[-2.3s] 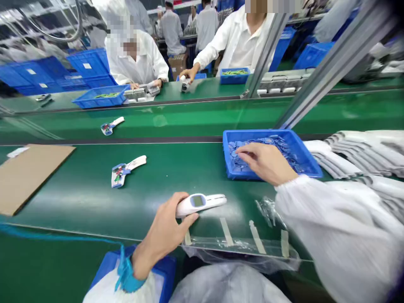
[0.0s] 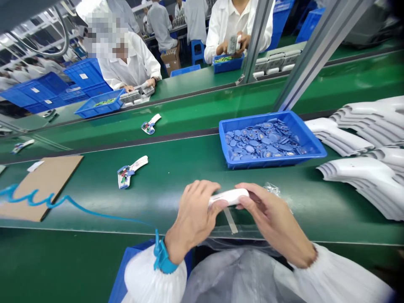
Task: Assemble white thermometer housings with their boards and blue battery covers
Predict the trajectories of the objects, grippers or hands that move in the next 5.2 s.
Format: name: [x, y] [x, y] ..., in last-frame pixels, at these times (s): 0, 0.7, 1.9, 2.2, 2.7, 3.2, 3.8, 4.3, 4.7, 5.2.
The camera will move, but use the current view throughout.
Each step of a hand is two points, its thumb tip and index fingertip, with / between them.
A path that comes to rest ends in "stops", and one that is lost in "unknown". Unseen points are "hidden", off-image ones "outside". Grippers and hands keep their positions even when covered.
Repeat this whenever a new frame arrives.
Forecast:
white thermometer with display: [229, 198] [215, 204] [341, 91] stops
thermometer half with circuit board: [150, 125] [150, 125] [178, 107] [219, 179] [216, 185] [209, 188] [228, 189] [264, 207] [262, 203] [260, 206]
white housing shell: [361, 169] [361, 169] [361, 169] [361, 169] [361, 169] [361, 169] [361, 169] [361, 169] [361, 169] [374, 170]
clear protective film strip: hidden hidden hidden hidden [266, 196] [270, 191] [276, 187] hidden hidden hidden
left hand: [226, 197]/[222, 198] [195, 176]/[198, 194] [185, 108]/[184, 112] [227, 187]/[221, 178] [214, 189]/[217, 185] [204, 187]/[200, 184] [217, 188]/[214, 184] [248, 202]/[245, 201] [241, 197]/[237, 194] [241, 199]/[238, 197]
right hand: [238, 196]/[232, 191] [215, 205]/[216, 214] [265, 203]/[261, 192] [252, 186]/[239, 174] [270, 192]/[271, 197] [282, 188]/[284, 190] [274, 196]/[275, 195] [401, 177]/[400, 171] [286, 189]/[285, 193] [367, 180]/[396, 177]

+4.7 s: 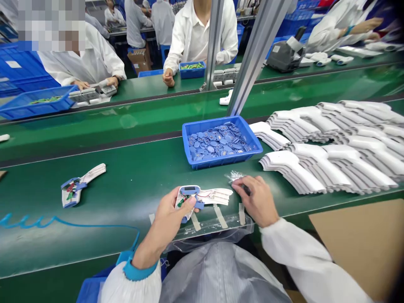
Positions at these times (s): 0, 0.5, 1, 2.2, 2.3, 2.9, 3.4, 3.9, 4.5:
thermometer half with circuit board: [201, 199] [200, 201] [180, 202] [184, 195] [186, 194] [191, 193] [200, 184] [182, 204] [191, 203]
white housing shell: [287, 161] [286, 161] [196, 195] [168, 206] [168, 206] [166, 212] [186, 204] [163, 222] [174, 213]
left hand: [197, 195]/[197, 192] [197, 197]/[197, 195] [189, 184]/[198, 197] [207, 203]/[201, 190] [208, 203]/[202, 195] [211, 205]/[205, 189] [195, 198]/[189, 182] [206, 207]/[203, 197] [213, 205]/[204, 198]
right hand: [236, 182]/[236, 186] [287, 169]/[301, 165] [222, 194]/[221, 179] [191, 175]/[192, 189] [192, 170]/[195, 190] [196, 165]/[197, 183] [208, 162]/[195, 188] [184, 176]/[198, 194] [191, 163]/[197, 190]

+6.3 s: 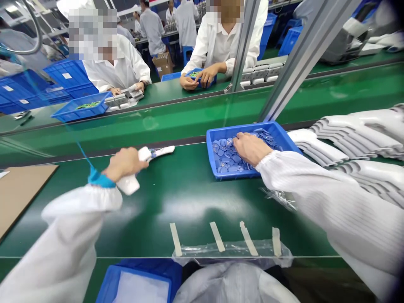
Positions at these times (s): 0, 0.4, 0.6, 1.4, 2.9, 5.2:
thermometer half with circuit board: [131, 175] [164, 211] [215, 202] [231, 217] [194, 218] [205, 115]
thermometer half with circuit board: [158, 152] [158, 177] [158, 177] [158, 177] [158, 177] [236, 221]
white housing shell: [130, 180] [163, 213] [215, 206] [231, 220] [194, 219] [205, 115]
blue oval battery cover: hidden [255, 170] [249, 195] hidden [230, 208] hidden
left hand: [149, 162]/[138, 161] [173, 189]/[171, 193] [219, 208]/[216, 197] [228, 214]/[226, 212] [184, 186]/[175, 199] [226, 210]/[229, 213]
right hand: [237, 143]/[232, 148] [253, 171]/[244, 161] [246, 197]/[236, 187] [241, 214]/[233, 205] [237, 222]/[230, 216] unknown

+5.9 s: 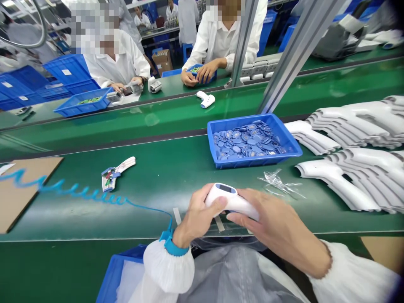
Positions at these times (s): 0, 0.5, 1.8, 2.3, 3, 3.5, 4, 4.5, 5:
thermometer half with circuit board: [226, 192] [214, 213] [184, 188] [214, 181] [225, 186] [231, 198] [221, 207] [209, 203] [133, 119]
white housing shell: [232, 203] [210, 221] [178, 188] [213, 186] [226, 192] [231, 200] [222, 205] [210, 204] [133, 119]
blue oval battery cover: hidden hidden hidden [229, 176] [237, 186] hidden hidden hidden hidden
left hand: [230, 200]/[229, 194] [232, 214]/[231, 208] [196, 183]/[195, 185] [220, 191]/[218, 179] [227, 195]/[228, 175] [225, 193]/[221, 197] [210, 189]/[209, 194] [201, 172]/[195, 190] [116, 127]/[115, 136]
right hand: [233, 207]/[234, 195] [207, 179]/[222, 200] [227, 147]/[222, 149] [225, 178]/[222, 175] [232, 192]/[223, 177] [243, 202]/[235, 197] [226, 198]/[230, 219] [210, 209]/[210, 212] [233, 210]/[231, 195]

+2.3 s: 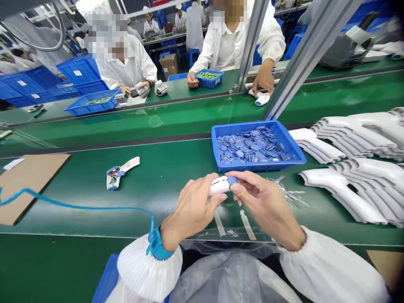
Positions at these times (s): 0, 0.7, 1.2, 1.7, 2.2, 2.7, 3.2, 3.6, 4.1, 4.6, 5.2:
thermometer half with circuit board: [219, 183] [232, 189] [237, 201] [228, 209] [214, 204] [144, 121] stops
thermometer half with circuit board: [121, 173] [121, 173] [121, 173] [121, 173] [121, 173] [121, 173] [163, 181] [215, 193] [222, 205] [231, 208] [230, 205]
white housing shell: [219, 189] [232, 194] [237, 202] [228, 207] [215, 206] [144, 121] stops
white housing shell: [333, 178] [333, 178] [333, 178] [333, 178] [333, 178] [333, 178] [333, 178] [333, 178] [327, 180] [277, 203] [234, 215]
blue oval battery cover: [232, 180] [240, 190] hidden hidden hidden hidden hidden hidden hidden hidden hidden
left hand: [223, 194]/[221, 182] [230, 198]/[231, 179] [228, 196]/[224, 200] [213, 192]/[212, 196] [204, 175]/[198, 192] [124, 127]/[122, 135] [167, 181]/[163, 178] [205, 196]/[210, 196] [217, 200]/[214, 198] [225, 192]/[234, 203] [235, 224]/[229, 199]
right hand: [229, 181]/[225, 178] [235, 195]/[227, 180] [245, 207]/[238, 201] [229, 201]/[232, 223] [212, 212]/[211, 215] [234, 213]/[233, 198] [214, 203]/[209, 196] [236, 200]/[236, 207] [316, 191]/[323, 188] [283, 218]/[280, 202] [236, 215]/[231, 199]

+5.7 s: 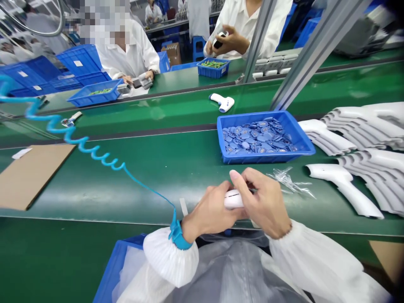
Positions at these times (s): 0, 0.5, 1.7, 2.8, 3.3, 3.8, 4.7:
thermometer half with circuit board: [234, 194] hidden [210, 175] [207, 183] [202, 177] [216, 178] [233, 199]
white housing shell: [234, 201] hidden [211, 177] [205, 184] [203, 179] [216, 180] [234, 201]
blue oval battery cover: hidden hidden hidden hidden [237, 145] [228, 161] hidden
left hand: [250, 213]/[245, 200] [242, 209]/[244, 198] [203, 185]/[200, 177] [214, 172]/[207, 174] [212, 168]/[211, 171] [226, 171]/[224, 171] [220, 177]/[216, 198]
right hand: [232, 178]/[244, 194] [232, 174]/[243, 200] [228, 142]/[226, 137] [238, 137]/[238, 138] [234, 145]/[231, 145] [237, 166]/[229, 168] [232, 203]/[231, 203]

